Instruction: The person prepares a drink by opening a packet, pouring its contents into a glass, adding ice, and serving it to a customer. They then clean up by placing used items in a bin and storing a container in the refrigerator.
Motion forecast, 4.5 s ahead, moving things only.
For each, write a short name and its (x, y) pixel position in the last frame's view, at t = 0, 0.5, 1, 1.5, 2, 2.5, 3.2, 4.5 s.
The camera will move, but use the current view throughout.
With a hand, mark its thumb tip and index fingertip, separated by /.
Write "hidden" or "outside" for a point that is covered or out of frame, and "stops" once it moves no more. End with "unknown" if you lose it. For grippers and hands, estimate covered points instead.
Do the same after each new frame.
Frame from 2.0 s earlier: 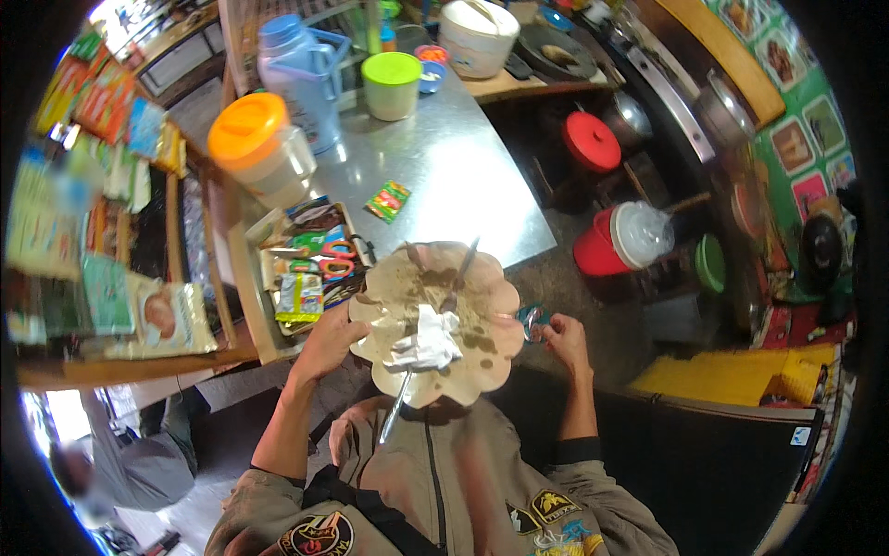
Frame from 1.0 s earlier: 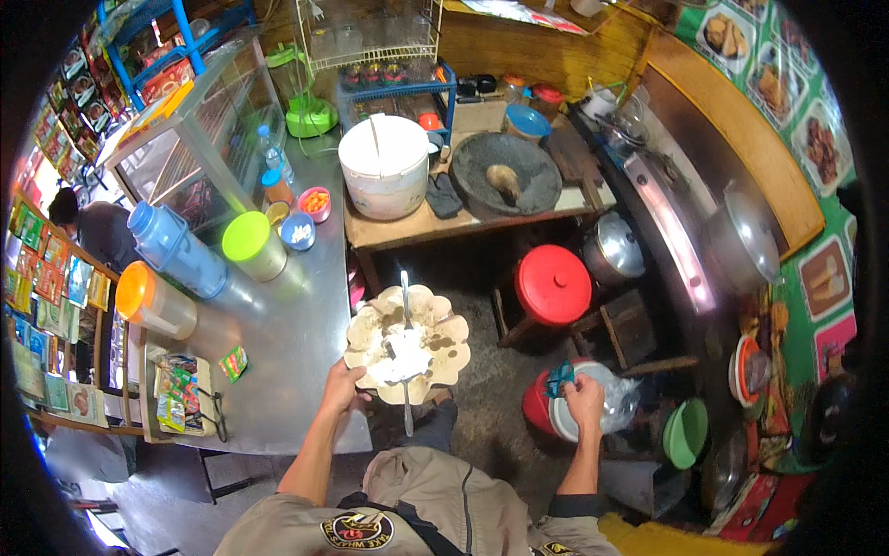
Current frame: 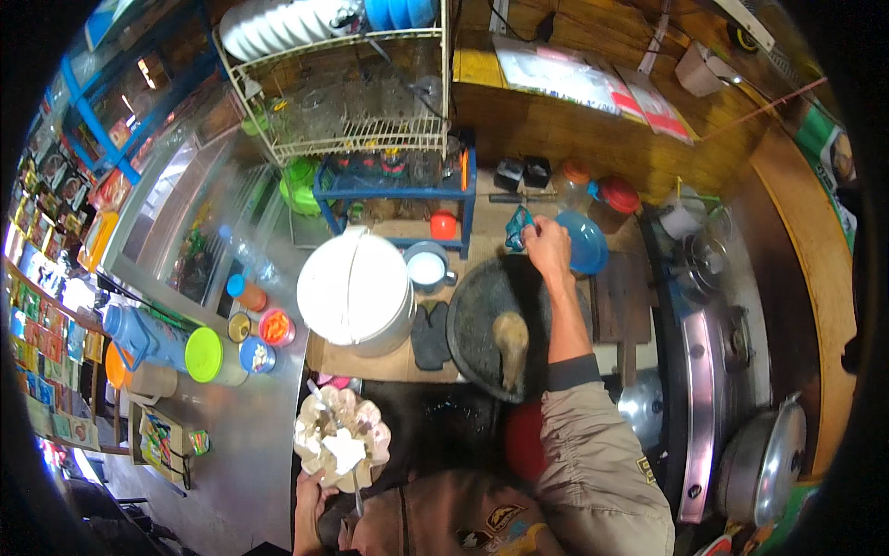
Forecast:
woven wicker plate: (342, 438) (338, 435) (340, 439) (338, 439) (337, 438) (325, 441) (321, 458) (321, 460)
scalloped brown paper liner with crumpled tissue: (342, 439) (338, 437) (341, 440) (338, 440) (337, 439) (326, 442) (322, 459) (322, 461)
metal fork: (318, 398) (313, 405) (313, 411) (312, 412) (311, 410) (291, 412) (284, 436) (282, 441)
teal cloth: (518, 229) (469, 131) (456, 137) (454, 141) hidden hidden hidden hidden
white rice cooker lid: (353, 286) (353, 286) (353, 286) (353, 286) (353, 286) (344, 284) (337, 237) (340, 205)
left hand: (323, 470)/(324, 459) (329, 474)/(327, 462) (335, 478)/(332, 467) (329, 477)/(326, 465) (329, 478)/(326, 467) (322, 480)/(321, 469) (327, 497)/(321, 487) (328, 499)/(322, 488)
right hand: (530, 227)/(534, 228) (479, 118)/(480, 115) (460, 129)/(464, 122) (458, 133)/(468, 128) (480, 134)/(493, 137) (336, 322)/(333, 301) (321, 208)/(326, 218) (321, 157)/(326, 172)

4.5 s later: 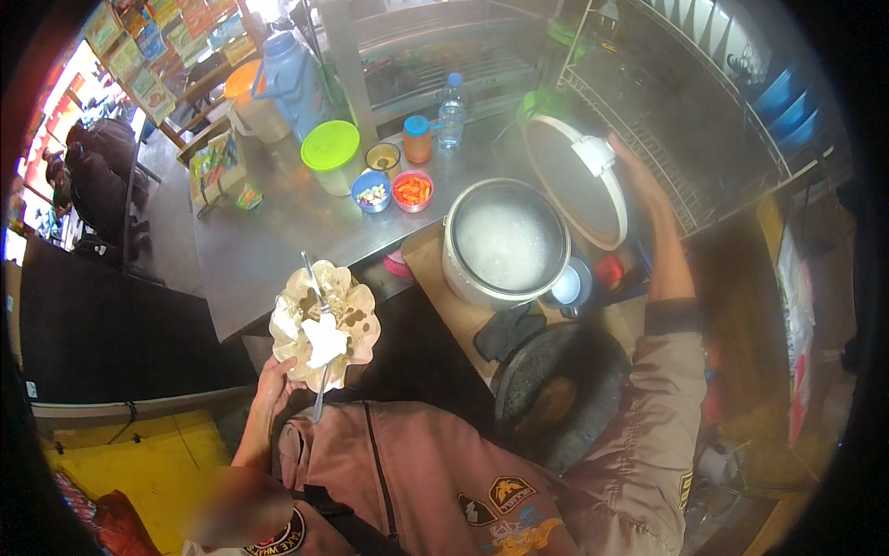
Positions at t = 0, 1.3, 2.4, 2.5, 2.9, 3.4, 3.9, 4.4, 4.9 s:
woven wicker plate: (325, 327) (355, 313) (285, 550) outside outside outside outside outside outside
scalloped brown paper liner with crumpled tissue: (325, 328) (355, 314) (285, 550) outside outside outside outside outside outside
metal fork: (314, 279) (363, 260) (274, 521) (272, 532) outside outside outside outside outside
metal spoon: (322, 389) (320, 374) outside outside outside outside hidden hidden hidden
white rice cooker lid: (576, 181) (495, 230) (472, 329) stops
left hand: (294, 358)/(299, 345) (304, 326)/(313, 314) (299, 552)/(308, 547) outside/(295, 548) outside outside outside outside outside
right hand: (613, 135)/(593, 144) (490, 261)/(510, 235) (263, 550)/(275, 551) outside outside outside outside (244, 555)/(250, 554) outside

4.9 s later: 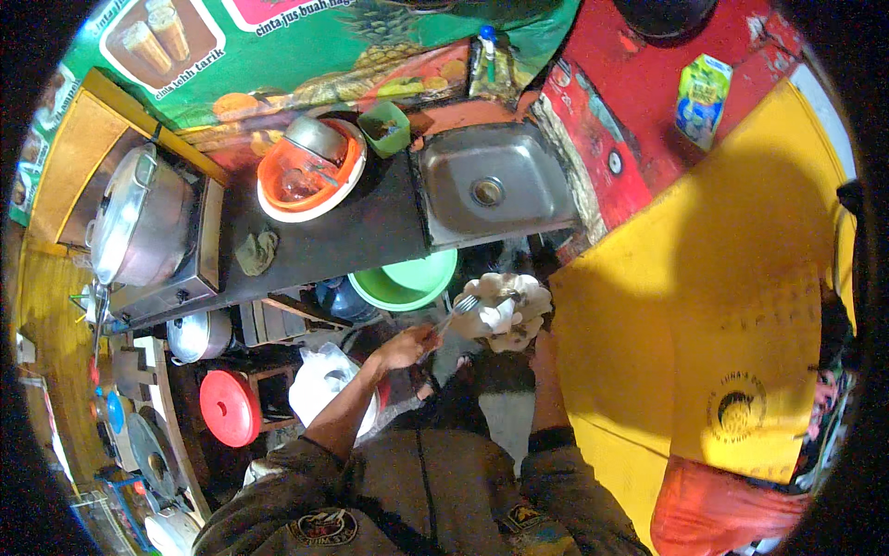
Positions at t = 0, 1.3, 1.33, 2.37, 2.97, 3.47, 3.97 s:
woven wicker plate: (503, 311) (516, 312) (516, 313) outside hidden hidden hidden
left hand: (437, 340)/(434, 339) (447, 242)/(442, 240) (444, 256)/(439, 248) outside unknown
right hand: (538, 325)/(539, 321) (532, 325)/(536, 314) (532, 325)/(533, 315) (268, 507)/(285, 516) (320, 500)/(324, 500) (308, 435)/(312, 435) (344, 398)/(343, 397)

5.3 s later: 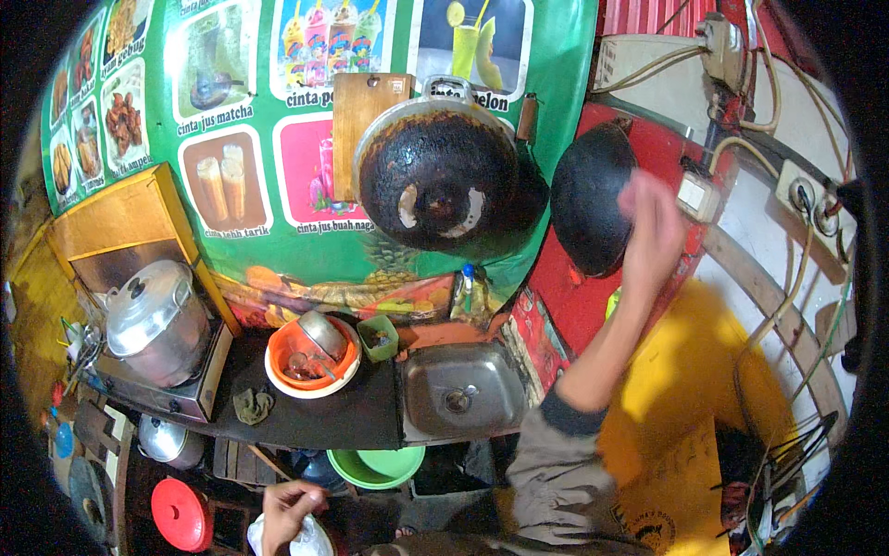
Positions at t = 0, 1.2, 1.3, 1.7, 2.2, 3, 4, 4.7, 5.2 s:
wok with black underside: (594, 197) (531, 300) (526, 308) (362, 485) (317, 530) outside outside (81, 342) (112, 317)
red lidded bucket: (182, 514) (182, 514) (182, 514) (182, 514) (182, 514) (221, 530) (283, 546) stops
left hand: (319, 495)/(322, 498) (307, 533)/(310, 530) outside/(285, 553) outside outside (216, 532)/(208, 517) outside/(235, 542) (120, 527)/(120, 521) (126, 534)/(127, 532)

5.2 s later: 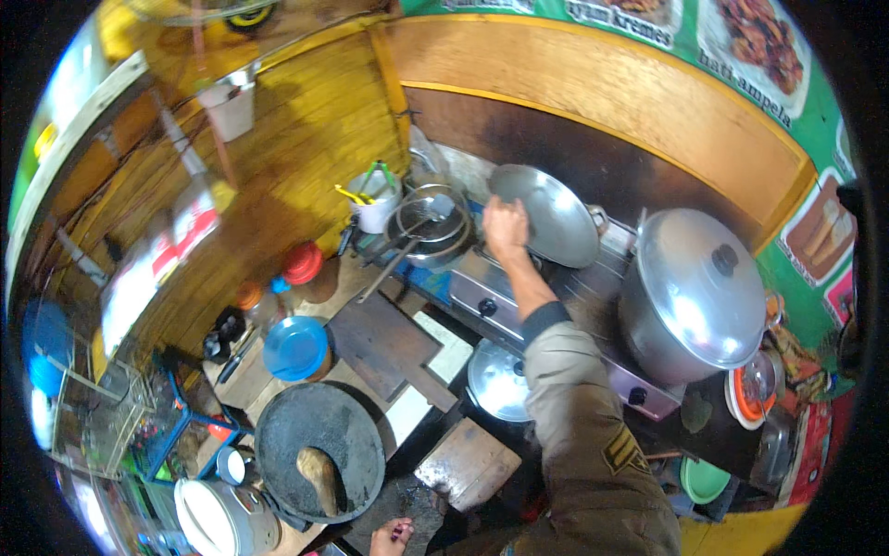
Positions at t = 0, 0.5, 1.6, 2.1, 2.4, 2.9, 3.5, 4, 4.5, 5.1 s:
wok with black underside: (545, 215) (529, 220) (549, 235) (549, 235) hidden hidden hidden hidden hidden hidden
left hand: (410, 530)/(409, 522) (411, 521)/(411, 513) (493, 542)/(499, 536) outside outside outside outside outside outside outside
right hand: (492, 208)/(496, 209) (462, 223)/(463, 218) outside outside unknown

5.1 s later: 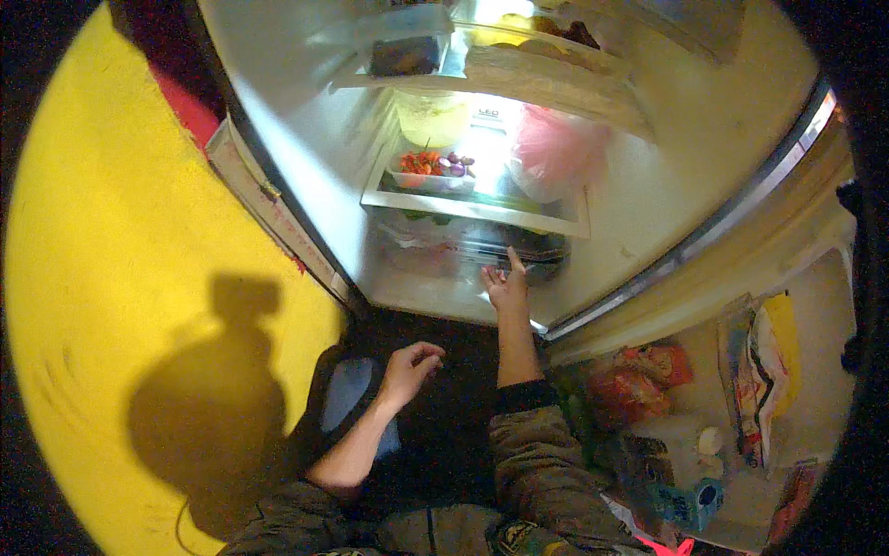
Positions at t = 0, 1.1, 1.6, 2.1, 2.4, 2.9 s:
clear crisper drawer: (469, 250) (463, 280) stops
black plastic bag: (517, 250) (508, 297) (511, 297) (516, 299) (520, 298) (523, 301)
left hand: (436, 361)/(440, 356) (485, 304)/(473, 301) (474, 285)/(476, 276) (478, 288)/(477, 289) (484, 291)/(480, 286) (481, 296)/(480, 285)
right hand: (509, 251)/(503, 256) (504, 322)/(500, 325) (509, 299)/(510, 276) (509, 290)/(514, 281) stops

